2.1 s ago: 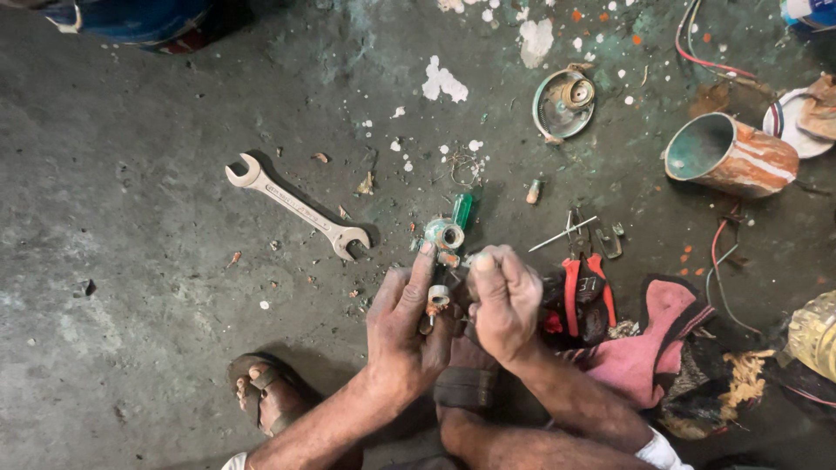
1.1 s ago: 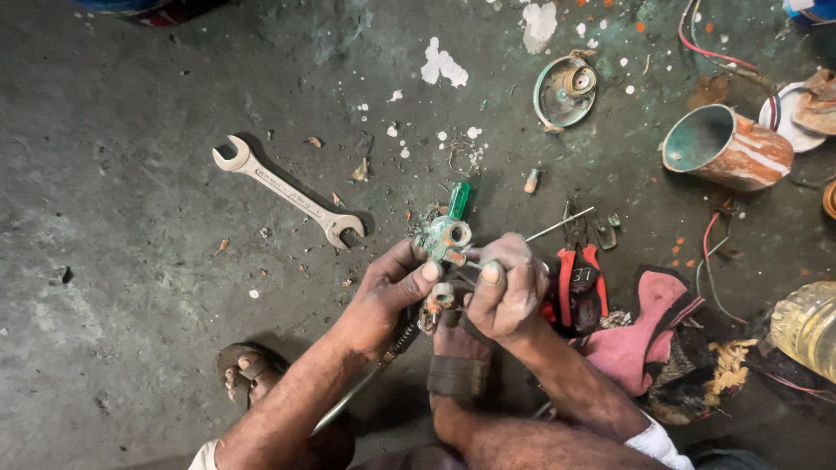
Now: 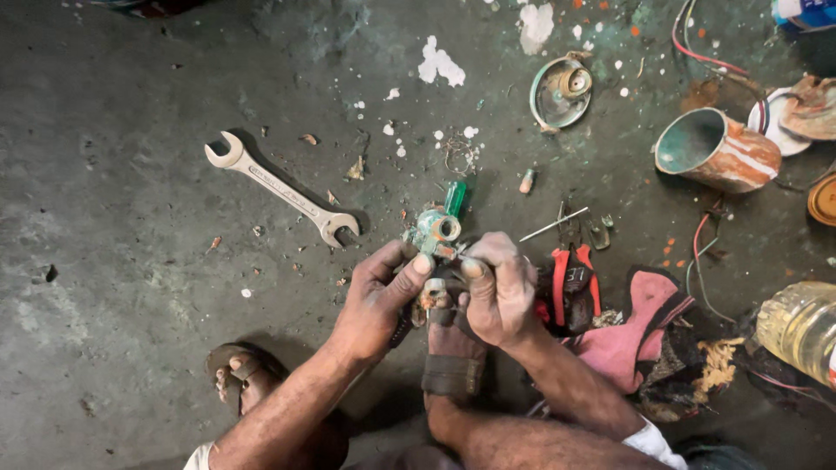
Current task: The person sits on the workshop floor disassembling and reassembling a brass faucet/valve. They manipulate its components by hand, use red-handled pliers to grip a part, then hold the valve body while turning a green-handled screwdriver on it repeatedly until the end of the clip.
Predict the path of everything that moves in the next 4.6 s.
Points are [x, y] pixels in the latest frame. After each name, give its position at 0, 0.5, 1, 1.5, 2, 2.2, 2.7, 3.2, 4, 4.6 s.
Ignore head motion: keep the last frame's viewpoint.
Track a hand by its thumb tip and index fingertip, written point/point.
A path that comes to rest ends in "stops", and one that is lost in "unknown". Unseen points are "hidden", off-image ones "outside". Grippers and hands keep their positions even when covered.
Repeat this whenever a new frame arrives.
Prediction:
paint-stained metal valve body with hose: [432, 251] [330, 219] [365, 229] [379, 238] [393, 229] [392, 231] [409, 242] [387, 231] [417, 238] [405, 222]
red-handled pliers: [572, 261] [572, 261] [580, 273] [587, 283] [549, 306] [520, 288] [511, 291] [551, 273] [522, 248] [522, 248]
green-handled screwdriver: [452, 215] [452, 215] [452, 215] [452, 215] [452, 215] [452, 215] [452, 215] [452, 215] [446, 247] [604, 309]
pink cloth with dark stripe: [632, 337] [632, 337] [632, 337] [610, 341] [587, 345] stops
small dark crumpled rag: [577, 287] hidden hidden hidden [492, 349] [500, 356] stops
left hand: [422, 263]/[432, 268] [315, 230]/[338, 228] [334, 252]/[377, 225] [395, 288]/[389, 239] [413, 264]/[408, 246] [419, 269]/[402, 242] [432, 285]/[404, 272] [397, 265]/[390, 265] [391, 245]/[402, 272] [418, 240]/[398, 213]
right hand: [465, 261]/[471, 249] [458, 201]/[464, 183] [544, 217]/[561, 202] [566, 327]/[578, 302] [553, 372]/[558, 354] [547, 350]/[547, 330] [540, 341]/[542, 327] [586, 327]/[575, 303] [492, 257]/[454, 232] [714, 372]/[736, 363]

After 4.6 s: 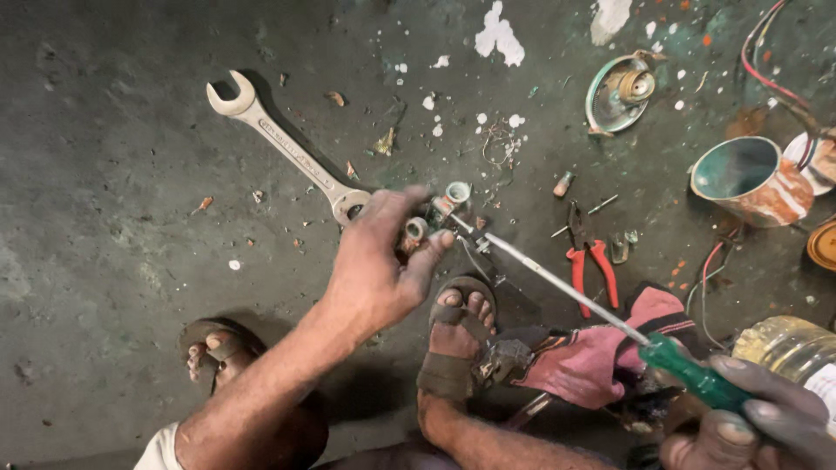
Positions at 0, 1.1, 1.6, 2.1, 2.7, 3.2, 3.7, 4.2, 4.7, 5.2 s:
paint-stained metal valve body with hose: [436, 214] [434, 202] [438, 206] [441, 204] [442, 205] [441, 204] [438, 200] [432, 192] stops
green-handled screwdriver: [627, 330] [594, 337] [602, 345] [601, 336] [597, 341] [598, 342] [595, 331] [590, 312] [590, 326] [584, 322]
left hand: [451, 236]/[428, 202] [457, 236]/[427, 194] [459, 236]/[431, 208] [467, 240]/[431, 213] [467, 241]/[432, 213] [462, 237]/[432, 212] [462, 237]/[436, 200] [457, 232]/[429, 194] stops
right hand: [728, 407]/[748, 399] [646, 420]/[669, 422] [689, 412]/[693, 367] [674, 428]/[690, 394] [661, 432]/[687, 397] [658, 432]/[688, 399] [680, 431]/[682, 399] [708, 382]/[649, 363] [654, 382]/[687, 337] [667, 391]/[730, 369]

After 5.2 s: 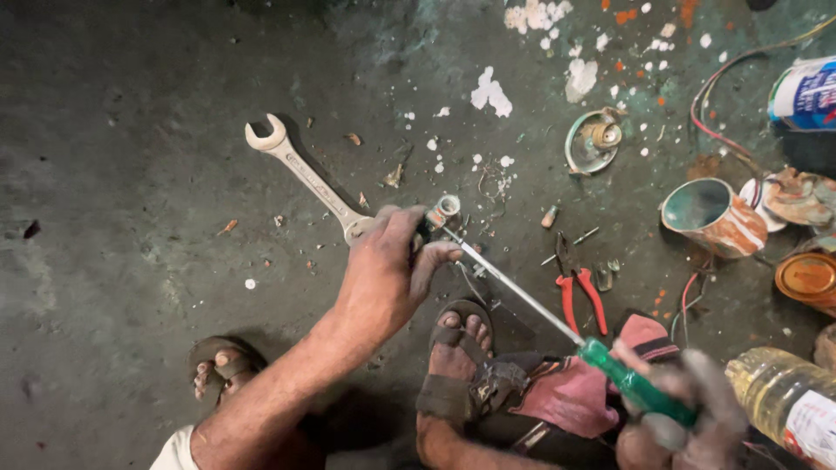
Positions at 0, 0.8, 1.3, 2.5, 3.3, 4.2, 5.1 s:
paint-stained metal valve body with hose: [436, 217] [452, 237] [449, 235] [442, 221] [443, 227] [439, 225] [421, 199]
green-handled screwdriver: [573, 337] [579, 356] [575, 367] [569, 330] [532, 356] [527, 349] [528, 297]
left hand: [455, 252]/[429, 219] [467, 271]/[446, 232] [459, 262]/[441, 234] [453, 251]/[433, 217] [445, 265]/[429, 218] [441, 259]/[421, 212] [434, 232]/[408, 188]
right hand: [652, 399]/[706, 375] [631, 426]/[645, 396] [632, 422]/[638, 421] [629, 388]/[623, 364] [573, 385]/[567, 367] [566, 398]/[553, 337] [601, 335]/[589, 320]

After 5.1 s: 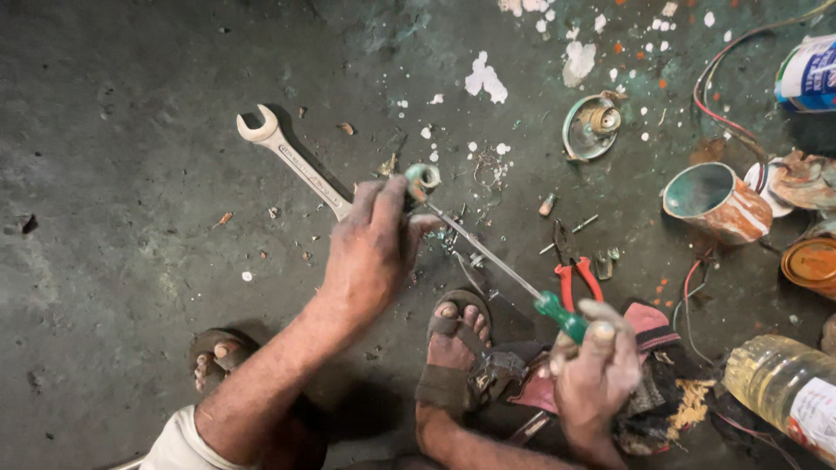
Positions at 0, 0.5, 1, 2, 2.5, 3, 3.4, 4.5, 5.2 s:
right hand: [600, 324]/[588, 308] [608, 327]/[602, 299] [600, 332]/[598, 298] [611, 320]/[613, 292] [600, 318]/[599, 298] [592, 320]/[597, 294] [591, 330]/[592, 303] [602, 327]/[604, 306] [585, 340]/[611, 314]

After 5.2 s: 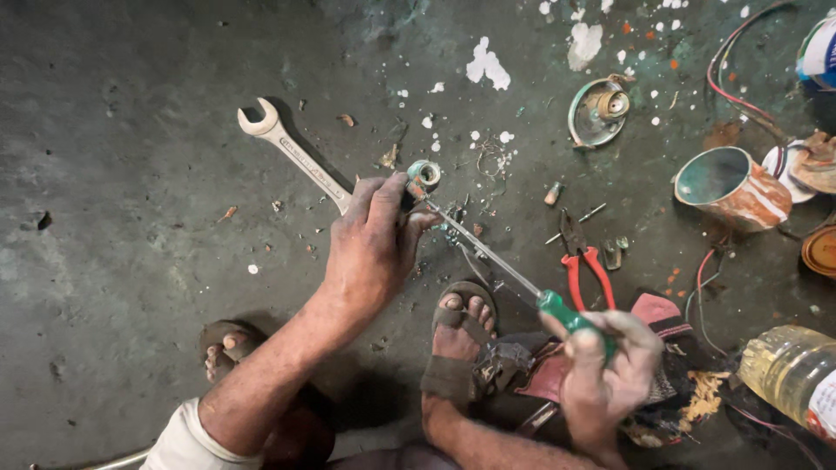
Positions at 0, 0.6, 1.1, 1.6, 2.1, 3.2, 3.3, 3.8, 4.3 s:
right hand: [591, 331]/[618, 305] [605, 329]/[611, 301] [591, 333]/[614, 307] [601, 326]/[630, 305] [601, 317]/[610, 293] [590, 337]/[626, 311] [602, 330]/[622, 309] [609, 330]/[623, 299] [595, 338]/[617, 309]

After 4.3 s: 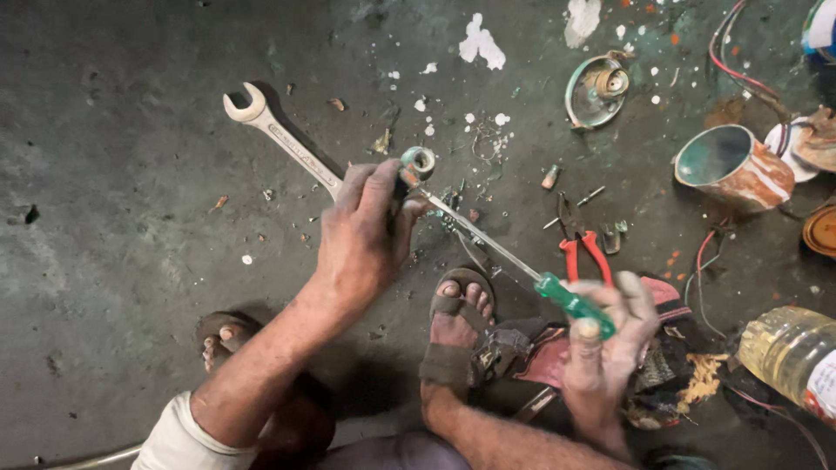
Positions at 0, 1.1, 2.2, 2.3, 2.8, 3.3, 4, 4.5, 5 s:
paint-stained metal valve body with hose: [410, 174] [419, 181] [414, 177] [420, 184] [412, 196] [436, 202] [416, 180] [420, 182] [425, 184]
green-handled screwdriver: [526, 269] [534, 277] [531, 274] [540, 281] [530, 295] [520, 284] [529, 305] [530, 313] [540, 315]
left hand: [419, 206]/[397, 163] [423, 209]/[403, 166] [418, 210]/[400, 166] [422, 215]/[404, 171] [419, 231]/[396, 185] [433, 235]/[420, 190] [446, 227]/[411, 159] [442, 226]/[411, 162] [451, 235]/[419, 165]
right hand: [593, 322]/[616, 293] [603, 308]/[616, 278] [599, 330]/[619, 294] [604, 326]/[626, 299] [601, 339]/[635, 304] [587, 350]/[559, 298] [571, 363]/[578, 336] [587, 371]/[585, 345] [594, 375]/[595, 346]

